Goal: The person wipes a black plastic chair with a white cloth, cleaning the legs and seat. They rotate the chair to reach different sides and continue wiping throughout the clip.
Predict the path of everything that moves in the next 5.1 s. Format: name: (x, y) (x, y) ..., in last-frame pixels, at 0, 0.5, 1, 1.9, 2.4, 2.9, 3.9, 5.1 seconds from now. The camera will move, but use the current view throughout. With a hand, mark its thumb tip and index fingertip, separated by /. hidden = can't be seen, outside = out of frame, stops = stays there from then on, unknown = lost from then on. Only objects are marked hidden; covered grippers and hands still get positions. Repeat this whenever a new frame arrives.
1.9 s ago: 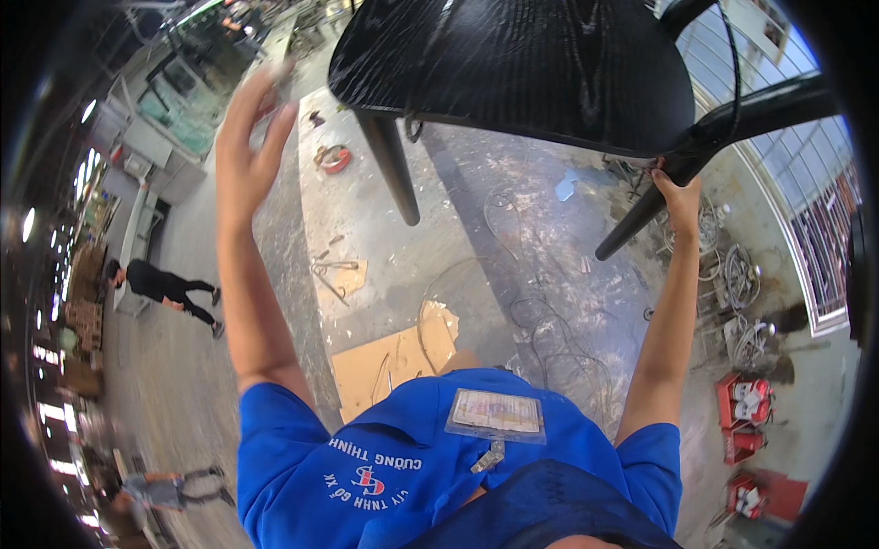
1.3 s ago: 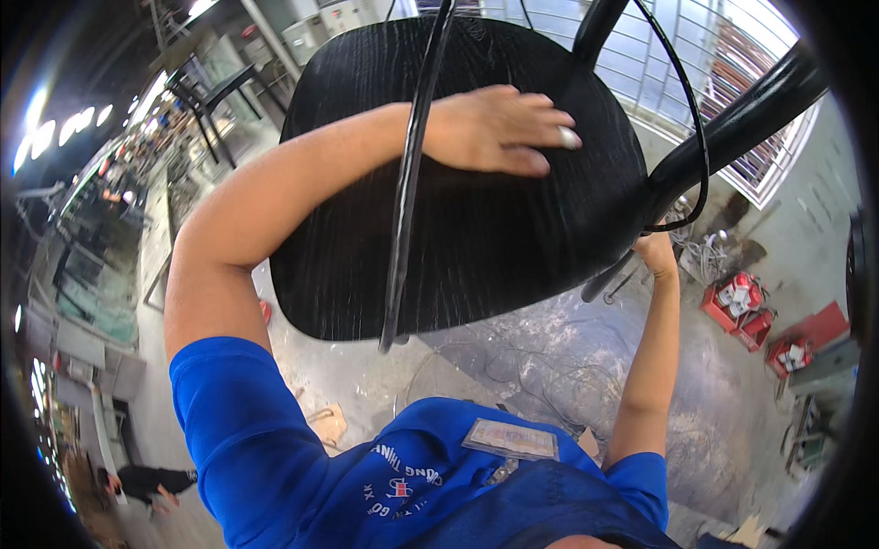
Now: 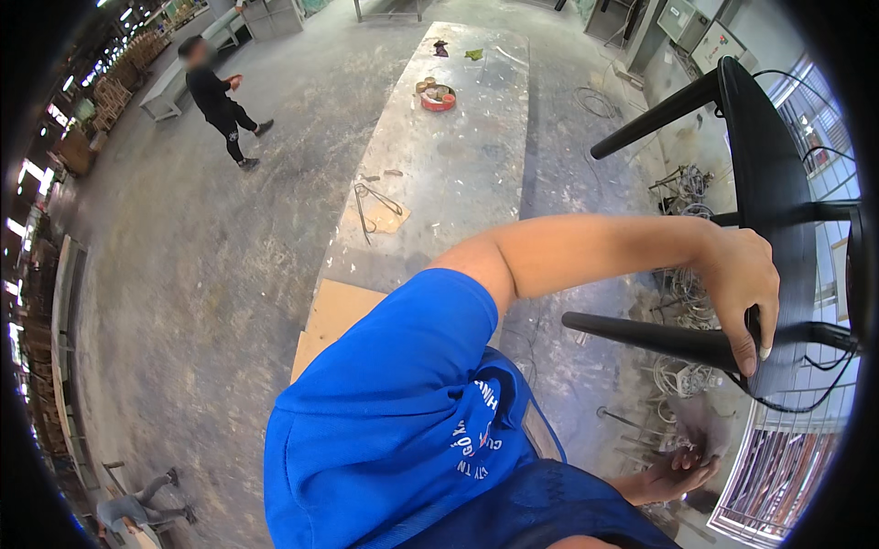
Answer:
black chair: (772, 220) (798, 351) (777, 272) (753, 184) (762, 205) (771, 211) (776, 186) (730, 162)
white cloth: (698, 423) (737, 353) (763, 193) (754, 298) (751, 240) (765, 231) (744, 212) (744, 72)
left hand: (737, 376)/(753, 347) (759, 349)/(768, 329) (777, 96)/(796, 109) (730, 242)/(756, 272) (734, 186)/(762, 204) (749, 192)/(766, 200) (727, 174)/(743, 187) (746, 91)/(757, 96)
right hand: (702, 471)/(716, 453) (739, 420)/(769, 393) (677, 295)/(701, 303) (679, 261)/(691, 272) (678, 264)/(690, 273) (680, 259)/(696, 270) (677, 212)/(699, 224) (664, 208)/(684, 217)

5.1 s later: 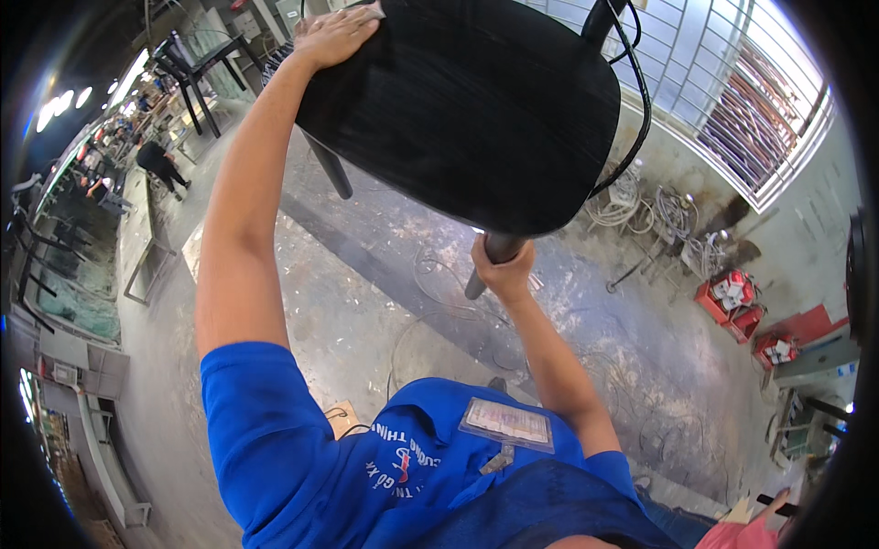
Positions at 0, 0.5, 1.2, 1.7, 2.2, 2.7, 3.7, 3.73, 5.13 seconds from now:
black chair: (467, 110) (439, 109) (405, 128) (379, 137) (364, 146) (343, 88) (374, 81) (372, 83) (394, 64)
white cloth: (371, 11) (359, 3) (512, 43) (459, 33) (456, 34) (528, 81) (471, 133) (472, 137) (394, 202)
left hand: (396, 27)/(409, 9) (379, 17)/(381, 10) (487, 50)/(490, 38) (442, 43)/(439, 33) (437, 41)/(438, 35) (495, 83)/(509, 69) (367, 128)/(382, 108) (362, 128)/(375, 109) (374, 450)/(377, 446)
right hand: (475, 240)/(498, 221) (451, 245)/(469, 226) (437, 254)/(458, 220) (420, 258)/(443, 214) (405, 266)/(425, 225) (409, 252)/(426, 212) (441, 230)/(457, 206) (442, 232)/(458, 207) (417, 214)/(414, 203)

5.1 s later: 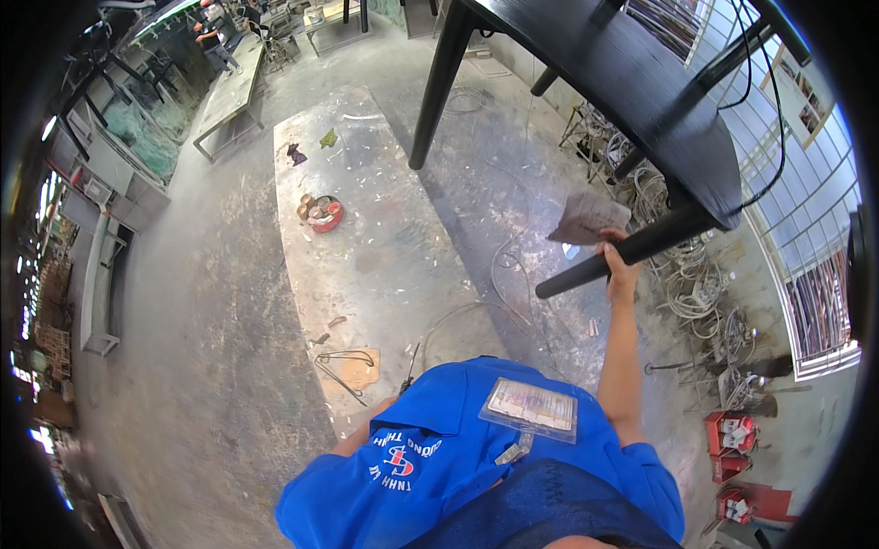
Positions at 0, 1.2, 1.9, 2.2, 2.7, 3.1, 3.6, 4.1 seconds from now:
black chair: (639, 89) (618, 70) (616, 71) (604, 63) (581, 57) (557, 27) stops
white cloth: (588, 220) (564, 159) (563, 167) (551, 170) (563, 198) (565, 437) outside (492, 545)
air blow gun with orange trigger: hidden (461, 201) (415, 148) (433, 272) hidden hidden hidden hidden
left hand: (398, 420)/(401, 417) (443, 196)/(427, 167) (415, 178)/(413, 164) (439, 283)/(442, 273) (438, 376)/(436, 371) (481, 361)/(482, 355) (517, 417)/(523, 410) (529, 430)/(536, 426)
right hand: (604, 245)/(605, 232) (570, 181)/(572, 175) (571, 184)/(572, 179) (561, 184)/(563, 180) (565, 216)/(570, 210) (561, 441)/(561, 444) outside (490, 546)/(486, 544)

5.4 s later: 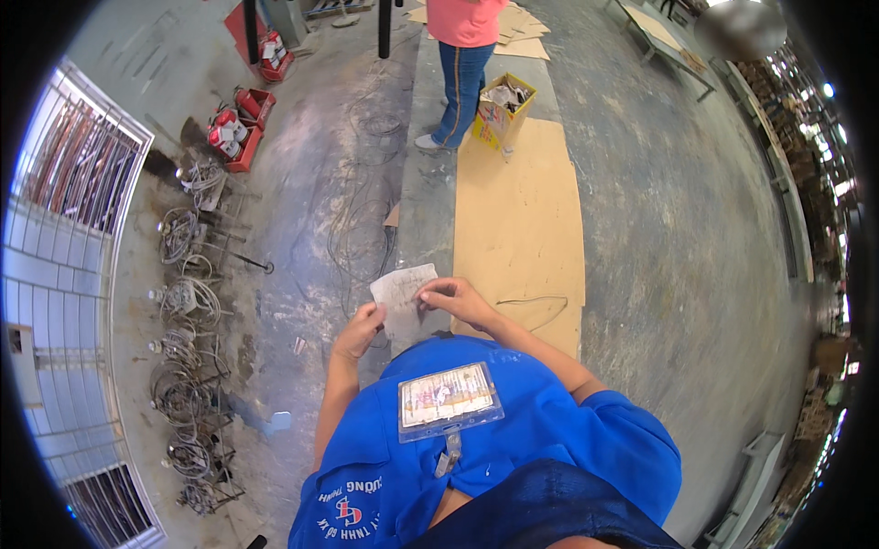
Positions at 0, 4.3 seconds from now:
white cloth: (405, 298) (435, 285)
left hand: (388, 307)/(399, 298) (440, 297)/(427, 296)

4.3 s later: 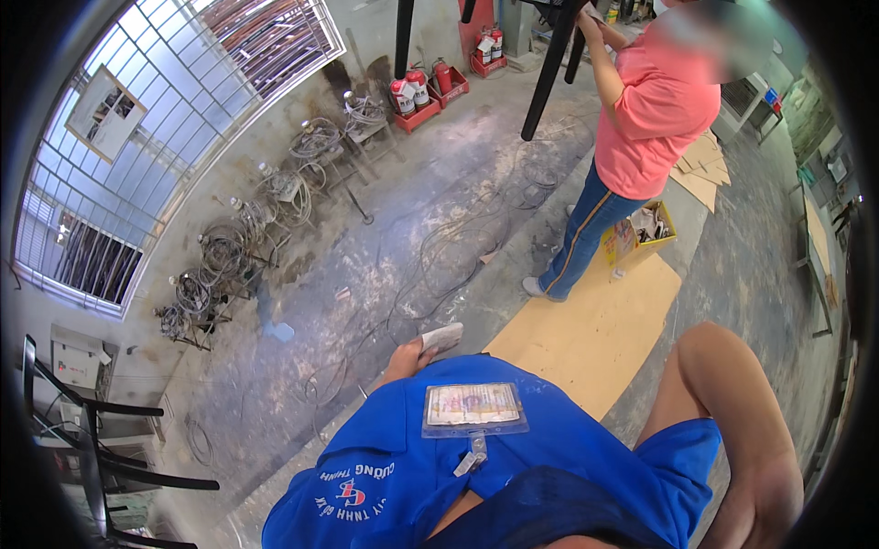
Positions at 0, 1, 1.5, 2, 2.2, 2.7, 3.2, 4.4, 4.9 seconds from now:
black chair: (549, 27) (549, 27) (549, 27) (549, 27) (549, 27) (549, 27) outside (473, 18) (487, 27)
white cloth: (441, 339) (453, 337) (457, 318) (427, 280) (421, 273) (406, 273) (405, 261) (499, 147) (518, 188)
left hand: (436, 351)/(429, 342) (445, 349)/(445, 337) (449, 329)/(446, 320) (420, 290)/(415, 284) (412, 283)/(406, 281) (400, 281)/(400, 279) (401, 270)/(395, 277) (534, 146)/(523, 125) (561, 192)/(538, 163)

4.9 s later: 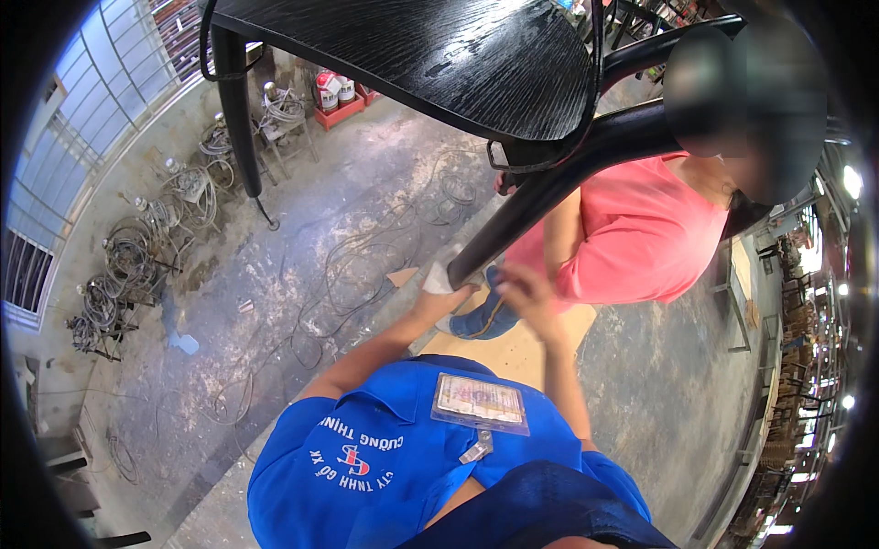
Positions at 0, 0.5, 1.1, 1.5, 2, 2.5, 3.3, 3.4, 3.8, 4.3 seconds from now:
black chair: (446, 62) (439, 47) (426, 70) (402, 66) (387, 13) outside outside outside (316, 10) (332, 14)
white cloth: (441, 274) (432, 241) (425, 254) (441, 250) (311, 278) outside (343, 4) outside (186, 77) (186, 92)
left hand: (493, 286)/(470, 243) (480, 248)/(456, 213) (452, 262)/(442, 225) (467, 257)/(458, 222) (306, 283)/(307, 270) outside (485, 37)/outside (495, 24)/outside (227, 91)/(213, 38) (218, 116)/(204, 31)
right hand: (500, 290)/(506, 265) (598, 57)/(607, 44) (643, 82)/(638, 59) (582, 108)/(576, 98) outside unknown

